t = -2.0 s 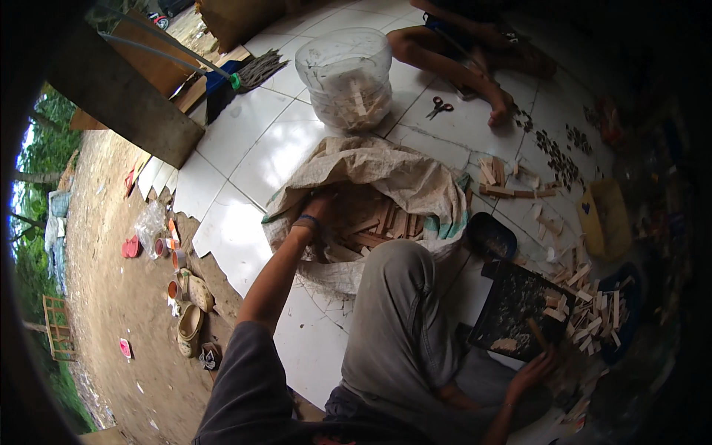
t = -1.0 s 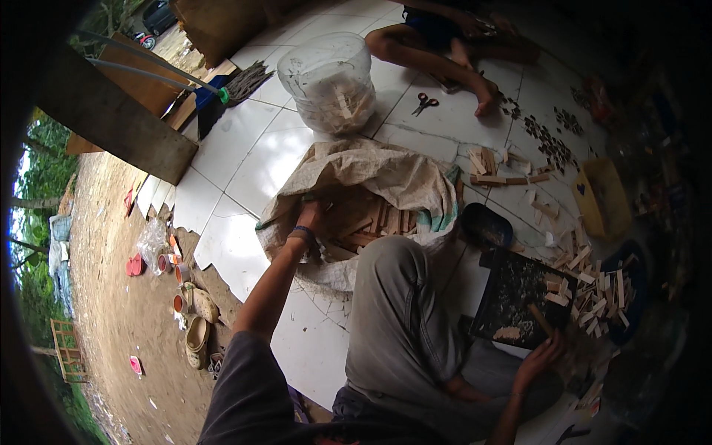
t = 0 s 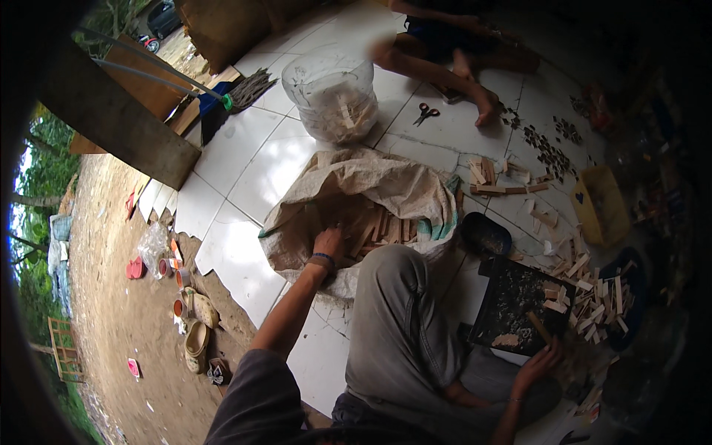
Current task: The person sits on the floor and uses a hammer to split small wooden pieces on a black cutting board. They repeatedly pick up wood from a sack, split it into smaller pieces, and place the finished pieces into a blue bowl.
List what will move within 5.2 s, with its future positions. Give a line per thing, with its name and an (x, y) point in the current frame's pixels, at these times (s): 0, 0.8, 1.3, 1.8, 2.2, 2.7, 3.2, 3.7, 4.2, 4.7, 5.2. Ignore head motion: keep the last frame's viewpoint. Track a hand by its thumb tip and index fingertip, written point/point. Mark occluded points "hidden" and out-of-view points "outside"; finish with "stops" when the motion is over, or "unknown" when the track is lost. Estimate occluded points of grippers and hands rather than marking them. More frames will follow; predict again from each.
small flat wood block: hidden hidden hidden (554, 290) (555, 298) (543, 310) stops
left hand: (340, 237)/(341, 229) (338, 224)/(341, 218) (392, 187)/(394, 175) (544, 296)/(548, 292) (547, 302)/(564, 293) (354, 182)/(366, 167) (305, 282)/(300, 260) (318, 258)/(315, 256) (323, 253)/(323, 246) (333, 240)/(332, 219) (345, 256)/(344, 240)
right hand: (549, 348)/(557, 337) (538, 346)/(546, 337) (533, 341)/(545, 333) (531, 338)/(543, 331) (532, 338)/(543, 330) (537, 341)/(548, 332) (548, 344)/(556, 333) stops

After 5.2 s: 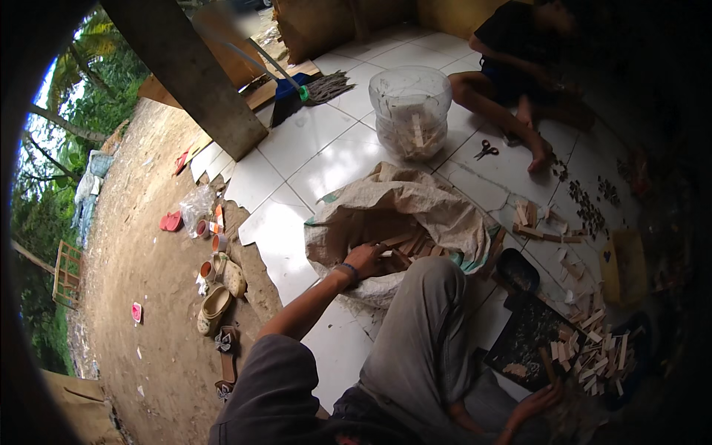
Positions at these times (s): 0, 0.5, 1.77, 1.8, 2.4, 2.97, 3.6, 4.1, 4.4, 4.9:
wooden-handled hammer: (550, 368) (544, 369) (562, 380) (563, 380) (535, 381) stops
pale wood slat: hidden hidden (510, 331) (510, 331) (530, 308) (540, 315) (552, 322) (556, 322) (551, 322) (557, 316)
short pale wood piece: hidden hidden hidden hidden hidden hidden (577, 343) (567, 340) (567, 337) (567, 332)
left hand: (387, 262)/(389, 247) (393, 236)/(391, 228) (504, 332)/(515, 322) (504, 331)/(515, 322) (525, 314)/(534, 307) (543, 350)/(560, 338) (555, 340)/(556, 330) (557, 346)/(566, 330) (556, 342)/(562, 328) (563, 333)/(563, 323)
right hand: (551, 387)/(560, 379) (547, 387)/(555, 379) (551, 389)/(562, 387) (551, 389)/(563, 388) (521, 381)/(537, 376) (568, 355)/(571, 336) (572, 352)/(577, 339) (566, 346)/(567, 340) (565, 344)/(564, 340) (559, 344)/(563, 338)

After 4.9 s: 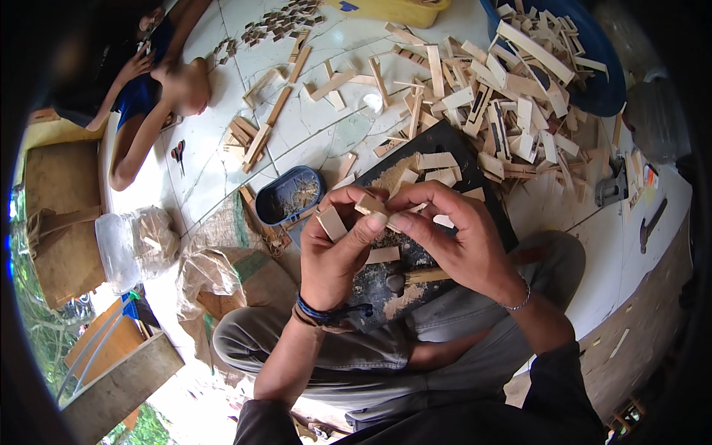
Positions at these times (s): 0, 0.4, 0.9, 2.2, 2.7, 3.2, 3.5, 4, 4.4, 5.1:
pale wood slat: (332, 224) (331, 220) (346, 234) (313, 217) (294, 221) (415, 281) (395, 289) (399, 289) (398, 290) (399, 279)
short pale wood piece: (376, 210) (375, 213) (406, 239) (445, 222) (446, 212) (432, 227) stops
left hand: (376, 217)/(367, 195) (371, 213)/(365, 191) (401, 239)/(386, 206) (265, 187)/(272, 156) (278, 247)/(281, 204) (378, 301)/(370, 275) (383, 308)/(376, 282) (387, 306)/(380, 281) (385, 308)/(381, 286) (328, 267)/(321, 253)
right hand: (395, 229)/(397, 205) (396, 248)/(388, 201) (413, 276)/(386, 207) (451, 245)/(441, 205) (464, 225)/(465, 197) (416, 287)/(415, 269) (407, 288)/(404, 273) (407, 288)/(404, 274) (405, 286)/(403, 274) (401, 281)/(400, 267)

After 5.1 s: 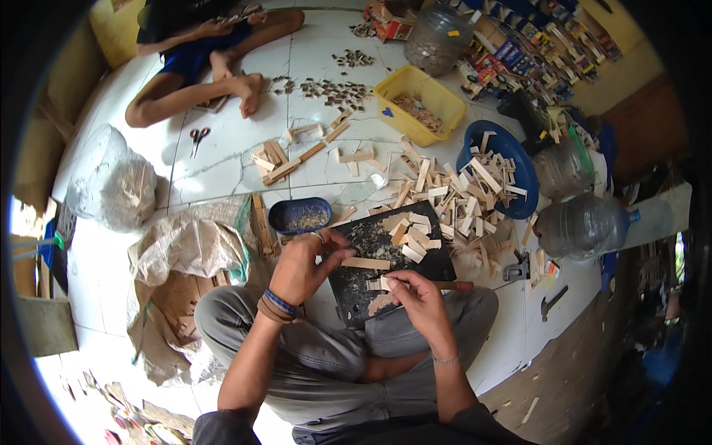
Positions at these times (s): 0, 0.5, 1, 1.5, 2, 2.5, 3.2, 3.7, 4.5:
left hand: (350, 258)/(345, 249) (367, 249)/(370, 233) (364, 249)/(375, 236) (365, 241)/(372, 233) (360, 248)/(373, 240) (364, 250)/(377, 234) (372, 256)/(382, 232) (368, 266)/(375, 248) (360, 293)/(359, 285)

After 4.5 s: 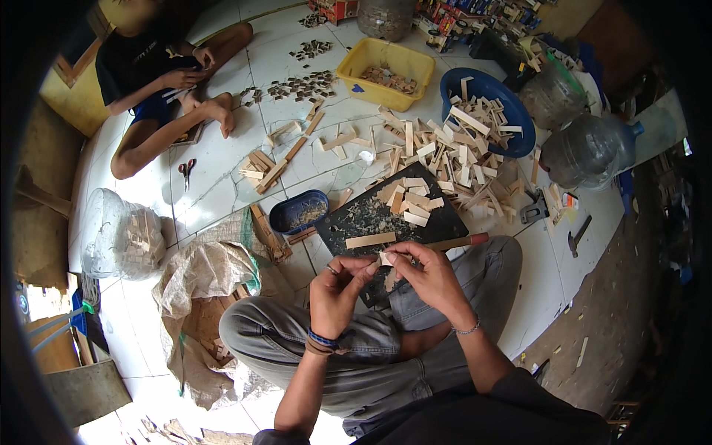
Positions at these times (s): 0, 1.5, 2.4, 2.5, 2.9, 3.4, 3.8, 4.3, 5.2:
wooden-handled hammer: (436, 247) (436, 247) (436, 247) (436, 247) (436, 247) (436, 247) (434, 246) (451, 257) (440, 256)
left hand: (370, 271)/(368, 264) (372, 272)/(370, 265) (369, 262)/(366, 254) (369, 262)/(367, 255) (373, 264)/(378, 257) (370, 263)/(376, 258) (373, 262)/(363, 243) (378, 260)/(359, 244) (378, 261)/(363, 249)
right hand: (391, 257)/(389, 253) (389, 261)/(382, 256) (390, 260)/(384, 256) (390, 259)/(384, 256) (389, 260)/(383, 255) (391, 254)/(384, 255) (436, 245)/(431, 234) (465, 270)/(462, 255) (467, 284)/(450, 258)

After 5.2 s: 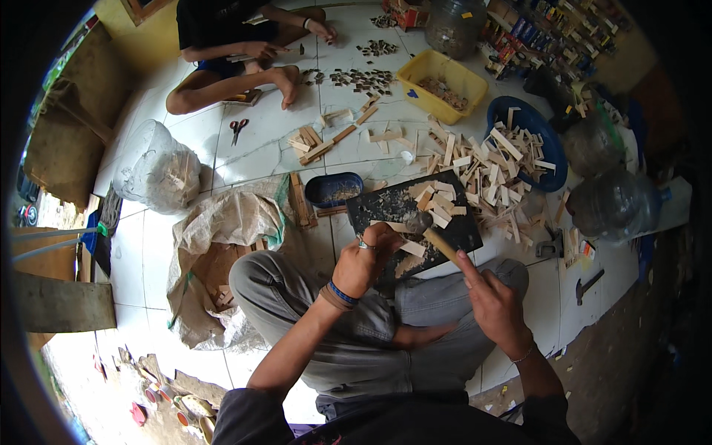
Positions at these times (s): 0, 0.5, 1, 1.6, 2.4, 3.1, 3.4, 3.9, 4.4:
wooden-handled hammer: (452, 255) (454, 260) (443, 255) (437, 223) (440, 224) (439, 223) (439, 222) (454, 221) (464, 256)
left hand: (395, 245)/(385, 229) (399, 246)/(386, 226) (399, 246)/(388, 222) (407, 255)/(394, 230) (414, 252)/(409, 234) (415, 252)/(413, 234) (413, 250)/(414, 238) stops
right hand: (470, 287)/(460, 254) (468, 291)/(457, 261) (457, 283)/(458, 249) (424, 239)/(428, 255) (428, 237)/(431, 253) (427, 237)/(429, 251) (426, 237)/(427, 252) (455, 243)/(453, 224) (469, 282)/(467, 251)

